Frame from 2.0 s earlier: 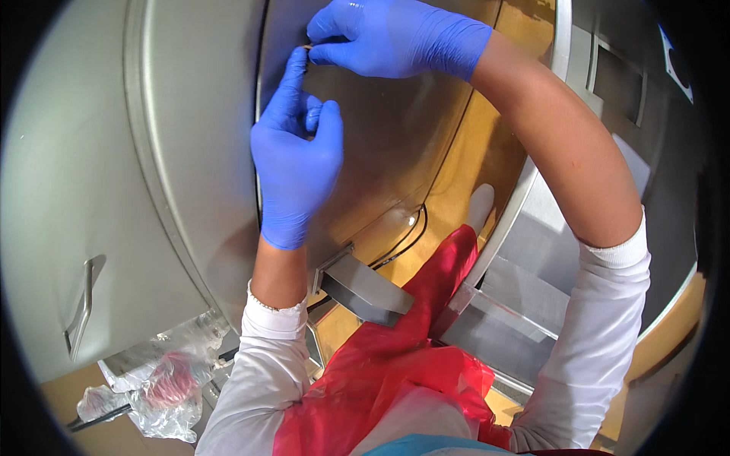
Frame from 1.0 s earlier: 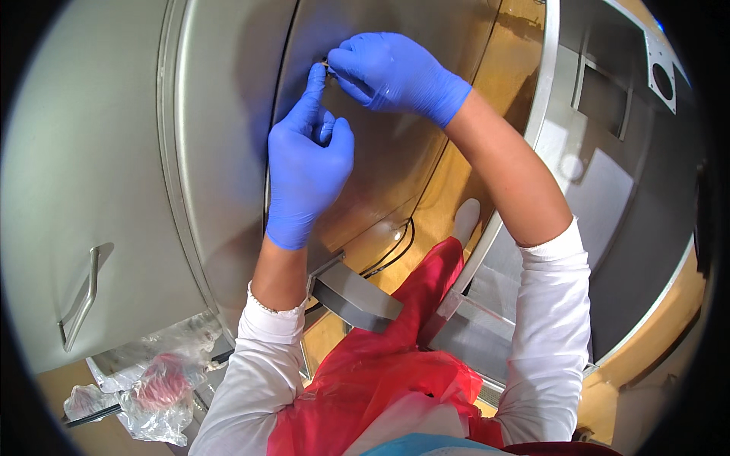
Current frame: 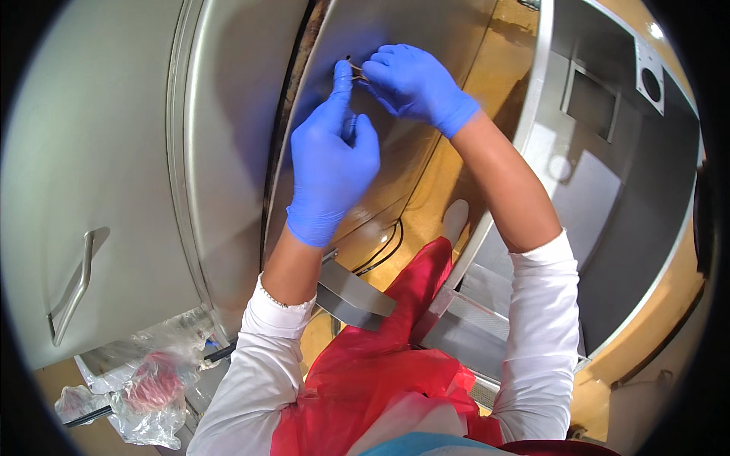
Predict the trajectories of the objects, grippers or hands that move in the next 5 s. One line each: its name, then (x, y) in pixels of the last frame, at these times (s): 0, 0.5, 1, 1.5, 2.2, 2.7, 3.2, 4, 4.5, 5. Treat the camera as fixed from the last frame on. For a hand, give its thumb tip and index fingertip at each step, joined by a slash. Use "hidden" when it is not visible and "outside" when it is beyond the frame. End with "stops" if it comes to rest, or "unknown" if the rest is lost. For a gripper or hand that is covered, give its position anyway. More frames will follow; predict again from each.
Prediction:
small brass latch key: (359, 73) (367, 75) (362, 76) (379, 82) (391, 87) (384, 84) (389, 86) (399, 85) stops
stainless steel machine access door: (388, 142) (387, 147) (382, 142) (392, 145) (418, 156) (420, 166) (427, 170) (420, 181) (422, 177) (431, 178)
left hand: (356, 116)/(346, 62) (339, 158)/(332, 113) (298, 160)/(288, 120) (324, 136)/(285, 85) (354, 113)/(333, 75) (352, 106)/(323, 60) (351, 105)/(319, 63) (354, 101)/(313, 51) (360, 107)/(328, 61) (364, 112)/(328, 66)
right hand: (366, 84)/(375, 80) (374, 87)/(389, 83) (369, 89)/(384, 84) (385, 94)/(400, 91) (398, 108)/(405, 95) (398, 103)/(398, 92) (394, 107)/(405, 90) (404, 99)/(409, 73) (397, 96)/(402, 73) (403, 99)/(410, 82)

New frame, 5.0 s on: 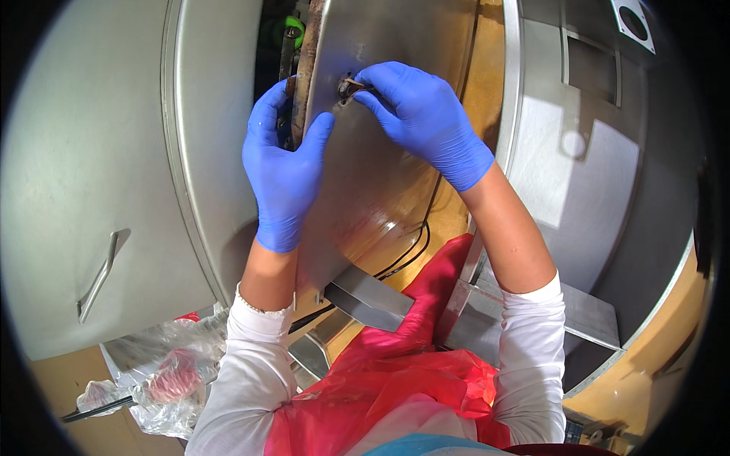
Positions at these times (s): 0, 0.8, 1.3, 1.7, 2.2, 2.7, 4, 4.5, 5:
small brass latch key: (357, 85) (331, 82) (297, 78) (294, 77) (297, 77) (306, 82) stops
stainless steel machine access door: (376, 160) (365, 159) (347, 148) (351, 148) (400, 84) stops
left hand: (327, 116)/(290, 83) (301, 118)/(263, 79) (311, 146)/(297, 111) (305, 126)/(280, 89) (309, 108)/(291, 76) (328, 116)/(301, 81) (331, 107)/(300, 82) (332, 108)/(309, 71) (364, 145)/(332, 99)
right hand: (361, 97)/(364, 80) (337, 89)/(346, 92) (307, 84)/(309, 85) (319, 78)/(304, 74) (324, 79)/(317, 70) (299, 72)/(324, 63) (477, 151)/(484, 159) (537, 313)/(535, 316) (538, 347)/(538, 350)

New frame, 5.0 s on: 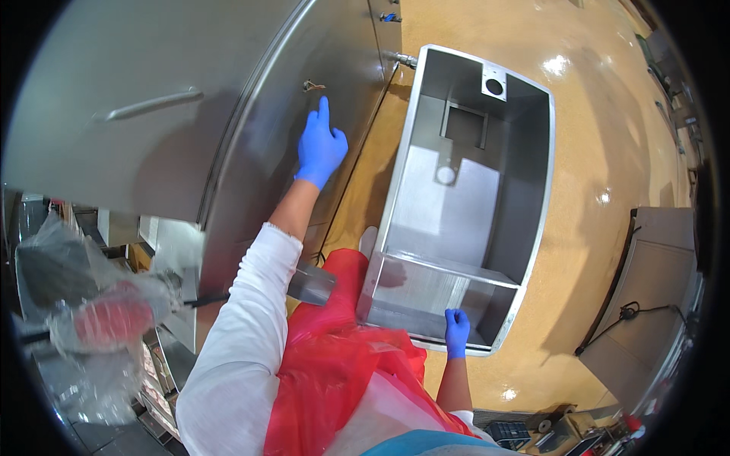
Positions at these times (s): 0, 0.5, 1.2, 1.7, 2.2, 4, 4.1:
left hand: (334, 131)/(325, 101) (330, 325)/(332, 305) (291, 363)/(288, 359) (282, 333)/(282, 332) (294, 284)/(294, 276) (312, 109)/(308, 86) (312, 110)/(308, 86)
right hand: (448, 311)/(449, 315) (469, 325)/(468, 330) (426, 336)/(434, 334) (432, 356)/(439, 353) (430, 298)/(436, 293) (319, 92)/(323, 89) (320, 90)/(322, 86)

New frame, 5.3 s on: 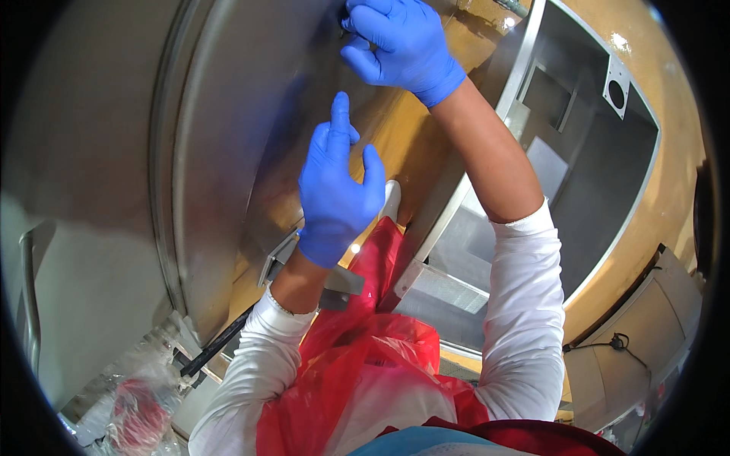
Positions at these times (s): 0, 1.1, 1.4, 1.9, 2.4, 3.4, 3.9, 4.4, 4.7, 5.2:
small brass latch key: hidden hidden hidden (344, 24) (352, 22) (367, 20) stops
left hand: (365, 149)/(341, 95) (368, 75)/(350, 23) (361, 79)/(347, 20) (358, 90)/(337, 33) (351, 92)/(329, 36) (366, 380)/(365, 381) (280, 329)/(279, 328) (290, 364)/(293, 366) (288, 364)/(291, 365) (129, 370)/(117, 357)
right hand: (355, 39)/(361, 27) (369, 30)/(363, 14) (367, 29)/(361, 10) (349, 29)/(350, 13) (354, 30)/(351, 14) (458, 349)/(442, 353) (376, 338)/(378, 344) (234, 259)/(239, 234) (248, 237)/(251, 217) (432, 330)/(431, 325)

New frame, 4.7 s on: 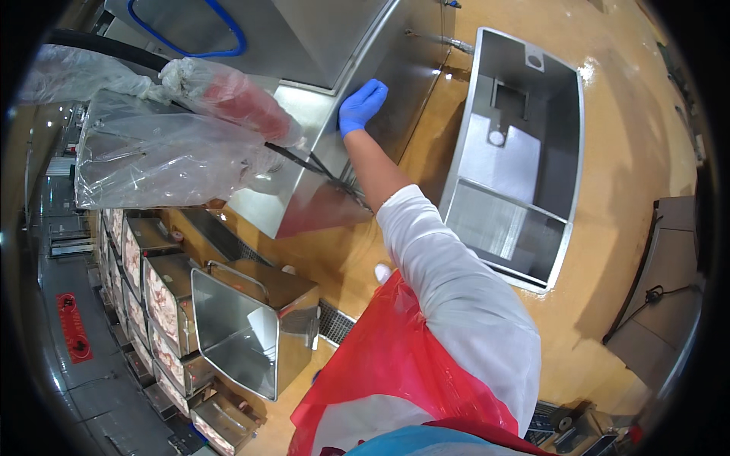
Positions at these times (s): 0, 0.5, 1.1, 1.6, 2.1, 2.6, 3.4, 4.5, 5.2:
left hand: (327, 363)/(329, 367) (184, 201)/(179, 186) (149, 144)/(140, 124) (151, 160)/(136, 129) stops
right hand: (375, 81)/(371, 85) (477, 210)/(476, 214) (492, 312)/(492, 310) (479, 297)/(478, 298) (477, 304)/(475, 307) (474, 306)/(473, 309) (472, 304)/(471, 308) (474, 300)/(473, 305) (479, 289)/(480, 295)

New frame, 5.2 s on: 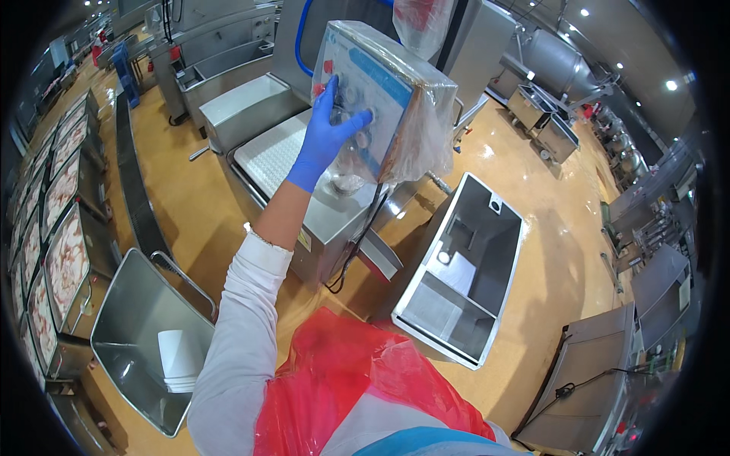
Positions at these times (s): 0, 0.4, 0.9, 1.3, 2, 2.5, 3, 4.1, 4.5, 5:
left hand: (365, 116)/(332, 78) (377, 117)/(339, 77) (361, 116)/(332, 80) (335, 118)/(317, 87) (339, 138)/(336, 114) (347, 169)/(355, 125) (345, 169)/(354, 127) (208, 156)/(207, 161) (205, 167)/(205, 168) (210, 162)/(205, 168)
right hand: (424, 357)/(422, 365) (422, 362)/(420, 371) (415, 353)/(413, 362) (413, 337)/(413, 345) (412, 335)/(412, 342) (374, 345)/(372, 349) (355, 323)/(352, 327) (290, 317)/(290, 324) (281, 295)/(281, 299) (287, 294)/(287, 300)

